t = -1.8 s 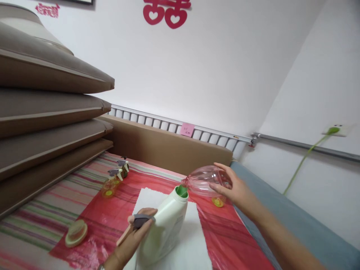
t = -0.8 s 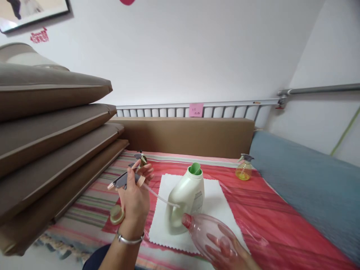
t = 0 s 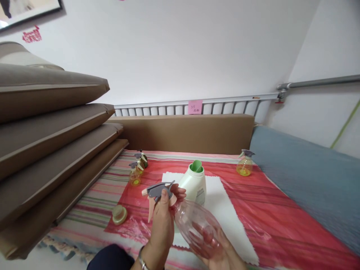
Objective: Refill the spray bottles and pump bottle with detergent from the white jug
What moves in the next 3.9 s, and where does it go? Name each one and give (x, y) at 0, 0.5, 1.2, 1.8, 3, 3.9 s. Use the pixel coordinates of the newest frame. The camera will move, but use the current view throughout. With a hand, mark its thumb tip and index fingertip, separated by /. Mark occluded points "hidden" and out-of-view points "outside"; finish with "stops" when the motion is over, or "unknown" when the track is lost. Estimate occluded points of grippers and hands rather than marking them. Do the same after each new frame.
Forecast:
clear pink bottle: (198, 228) (197, 229) (195, 233) (192, 234) (189, 235) (190, 246)
pink and grey spray head: (159, 193) (159, 192) (160, 192) (157, 191) (155, 196) (151, 197)
left hand: (165, 188)/(175, 186) (167, 191)/(166, 188) (170, 192)/(170, 188) (170, 191)/(170, 188) (169, 198)/(170, 197) (165, 199)/(163, 197)
right hand: (215, 224)/(204, 216) (215, 224)/(201, 223) (211, 224)/(197, 232) (202, 252)/(190, 221) (204, 248)/(185, 223) (210, 238)/(185, 257)

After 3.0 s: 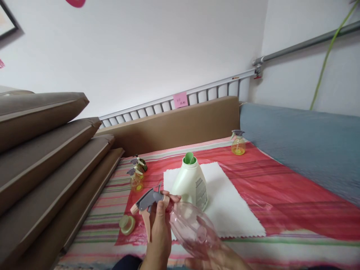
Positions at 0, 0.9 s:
clear pink bottle: (192, 229) (195, 239)
right hand: (207, 238)/(188, 218) (213, 226)/(192, 252)

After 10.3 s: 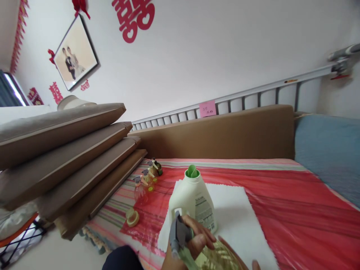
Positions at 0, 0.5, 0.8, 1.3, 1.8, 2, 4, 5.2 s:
white detergent jug: (192, 202) (192, 202) (192, 202) (192, 202) (192, 202) (192, 202) (202, 203) (216, 203)
ribbed yellow bottle: hidden hidden hidden (212, 268) (218, 267) (219, 261) (287, 223) (293, 186)
green and grey spray head: (180, 237) (174, 238) (174, 238) (174, 236) (181, 225) (167, 215) (189, 204) (204, 207)
left hand: (200, 224)/(203, 211) (195, 225)/(197, 212) (195, 227)/(199, 216) (195, 231)/(194, 236) (195, 215)/(196, 226) (183, 205)/(184, 216) (189, 204)/(189, 183) (196, 203)/(203, 183)

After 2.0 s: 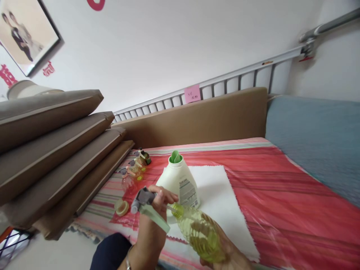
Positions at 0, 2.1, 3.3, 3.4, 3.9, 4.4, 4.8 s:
white detergent jug: (178, 184) (186, 186) (199, 184) stops
ribbed yellow bottle: (200, 233) (255, 193) (263, 161) (263, 160) (260, 153) (229, 146) (199, 151)
green and grey spray head: (147, 204) (174, 188) (187, 189) (187, 189) (187, 189) (186, 190) (184, 191)
left hand: (163, 192)/(164, 202) (174, 188)/(174, 169) (181, 186)/(187, 167) (181, 186)/(187, 168) (181, 186)/(188, 169) (181, 188)/(186, 169) (180, 189)/(183, 170)
right hand: (216, 234)/(201, 216) (284, 194)/(263, 187) (276, 150)/(274, 147) (275, 148)/(274, 146) (263, 142)/(280, 135) (232, 150)/(226, 125) (209, 160)/(186, 150)

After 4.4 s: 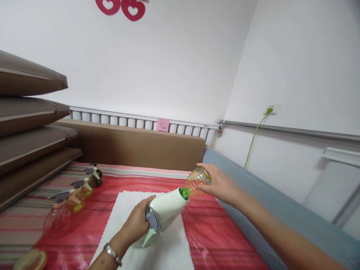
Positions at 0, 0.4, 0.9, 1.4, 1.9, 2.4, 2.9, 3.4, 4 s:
white detergent jug: (164, 214) (162, 214) (143, 220) (141, 218) (167, 206) stops
ribbed yellow bottle: (197, 181) (180, 183) (179, 187) (177, 219) (166, 240) (166, 242) (165, 242) (159, 256) (163, 266)
green and grey spray head: (153, 221) (150, 222) (124, 224) (112, 226) (106, 218) (140, 225) (142, 228) (141, 225) (150, 228)
left hand: (147, 218)/(156, 197) (146, 220)/(153, 198) (125, 225)/(129, 202) (122, 220)/(123, 206) (126, 196)/(130, 178) (155, 206)/(152, 191) (158, 215)/(161, 213) (154, 213)/(157, 229) (160, 215)/(162, 235)
right hand: (199, 184)/(196, 165) (187, 192)/(170, 181) (188, 180)/(183, 177) (188, 216)/(173, 216) (182, 232)/(172, 226) (185, 235)/(173, 229) (181, 254)/(172, 229) (177, 262)/(158, 241) (176, 245)/(158, 254)

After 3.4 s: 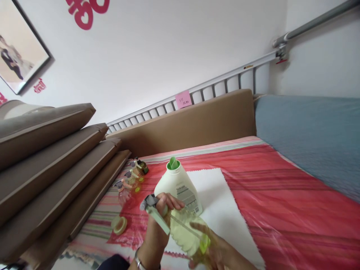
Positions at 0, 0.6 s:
ribbed yellow bottle: (190, 234) (195, 244)
green and grey spray head: (153, 207) (160, 210)
left hand: (167, 195)/(172, 210) (170, 198)/(178, 217)
right hand: (206, 244)/(192, 219) (207, 225)/(189, 231)

